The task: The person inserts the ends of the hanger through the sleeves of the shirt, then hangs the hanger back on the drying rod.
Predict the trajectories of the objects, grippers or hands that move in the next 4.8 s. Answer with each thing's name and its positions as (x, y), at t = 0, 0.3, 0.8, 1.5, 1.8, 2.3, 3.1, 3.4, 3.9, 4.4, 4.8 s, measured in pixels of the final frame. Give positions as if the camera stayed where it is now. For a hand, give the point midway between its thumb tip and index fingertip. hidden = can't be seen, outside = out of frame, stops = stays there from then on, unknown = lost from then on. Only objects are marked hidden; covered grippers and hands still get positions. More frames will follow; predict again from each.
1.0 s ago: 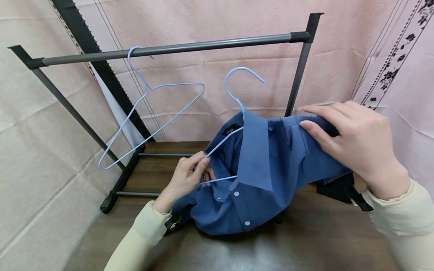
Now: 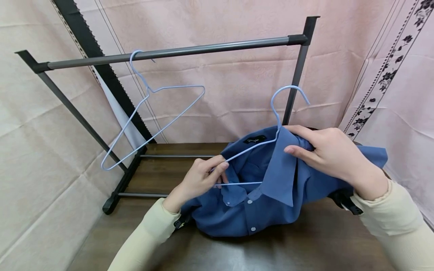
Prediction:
blue button-up shirt: (278, 188) (277, 189) (274, 192) (273, 193) (272, 193) (270, 190) (268, 190) (265, 190) (259, 188) stops
light blue wire hanger: (277, 139) (278, 141) (280, 145) (282, 150) (283, 148) (285, 143) (293, 141) (296, 142) (293, 143) (292, 141) (289, 140)
left hand: (225, 170) (227, 172) (229, 173) (219, 164) (205, 154) (218, 176) (223, 176) (211, 171) (198, 164) (194, 162) (192, 163)
right hand: (282, 138) (280, 143) (284, 149) (290, 154) (291, 153) (292, 149) (299, 147) (303, 148) (299, 152) (296, 151) (294, 150)

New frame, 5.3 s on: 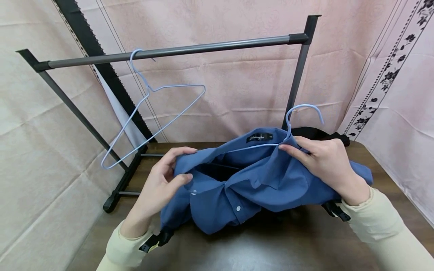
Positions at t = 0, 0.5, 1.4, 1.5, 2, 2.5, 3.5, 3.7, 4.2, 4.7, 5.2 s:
blue button-up shirt: (256, 184) (257, 190) (256, 191) (257, 195) (252, 189) (249, 188) (246, 189) (246, 190) (242, 191) (243, 189) (244, 187)
light blue wire hanger: (283, 142) (289, 141) (295, 144) (291, 148) (275, 153) (273, 152) (268, 155) (266, 155) (243, 139) (236, 133) (243, 130)
left hand: (192, 164) (215, 171) (203, 162) (207, 161) (232, 149) (244, 147) (215, 170) (214, 168) (193, 157) (184, 153) (178, 150)
right hand: (284, 148) (296, 152) (298, 153) (293, 155) (275, 159) (270, 159) (265, 161) (264, 161) (283, 150) (311, 157) (313, 161)

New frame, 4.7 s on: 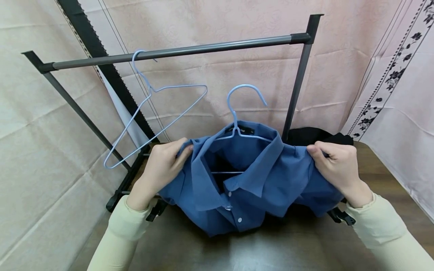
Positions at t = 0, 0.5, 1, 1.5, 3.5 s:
blue button-up shirt: (244, 190) (245, 188) (245, 193) (245, 193) (233, 155)
light blue wire hanger: (237, 134) (244, 131) (256, 124) (253, 127) (207, 68)
left hand: (185, 153) (179, 151) (167, 152) (170, 159) (126, 157)
right hand: (313, 158) (316, 162) (324, 160) (321, 155) (295, 126)

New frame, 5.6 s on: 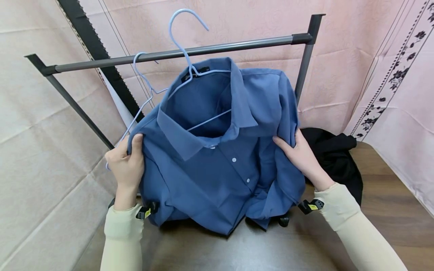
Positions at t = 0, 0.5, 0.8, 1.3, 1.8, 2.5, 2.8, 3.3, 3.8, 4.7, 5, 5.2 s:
blue button-up shirt: (220, 154) (225, 147) (231, 145) (239, 147) (252, 154) (257, 159) (257, 160) (250, 159) (250, 142) (240, 153) (240, 156) (243, 157)
light blue wire hanger: (193, 74) (209, 58) (221, 55) (232, 60) (259, 70) (272, 82) (272, 81) (259, 79) (231, 71) (230, 80) (235, 82) (238, 82)
left hand: (136, 148) (153, 135) (166, 132) (183, 135) (217, 143) (236, 154) (236, 157) (222, 149) (202, 146) (208, 151) (213, 156) (220, 157)
right hand: (279, 126) (279, 133) (278, 138) (275, 141) (273, 146) (270, 152) (269, 159) (271, 155) (290, 112) (263, 129) (257, 143) (254, 147)

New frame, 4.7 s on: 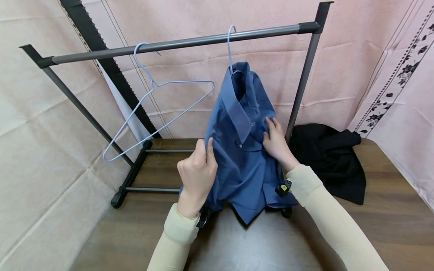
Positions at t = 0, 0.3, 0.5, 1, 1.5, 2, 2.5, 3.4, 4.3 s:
black garment: (327, 157) (327, 157) (327, 157) (327, 157) (327, 157) (327, 157) (327, 157) (326, 161) (326, 188)
left hand: (208, 147) (213, 153) (221, 154) (230, 141) (279, 150) (301, 140) (310, 142) (308, 153) (317, 168)
right hand: (265, 125) (258, 139) (256, 143) (256, 144) (277, 126) (334, 112) (345, 124) (334, 146) (338, 173)

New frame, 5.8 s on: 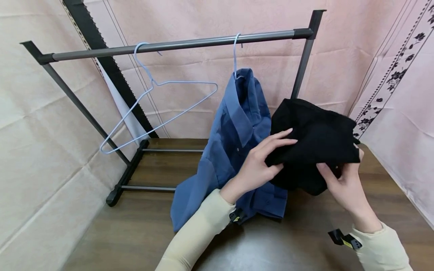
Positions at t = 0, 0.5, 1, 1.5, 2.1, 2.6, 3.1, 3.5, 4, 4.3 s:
black garment: (313, 147) (287, 167) (276, 182) (276, 192) (271, 202) (268, 206) (270, 198) (277, 200) (269, 189) (261, 195)
left hand: (287, 152) (258, 175) (252, 195) (258, 191) (254, 196) (246, 202) (234, 190) (220, 173) (203, 153) (204, 165)
right hand: (327, 152) (309, 175) (284, 185) (288, 202) (279, 198) (283, 204) (298, 184) (355, 155) (373, 144) (335, 156)

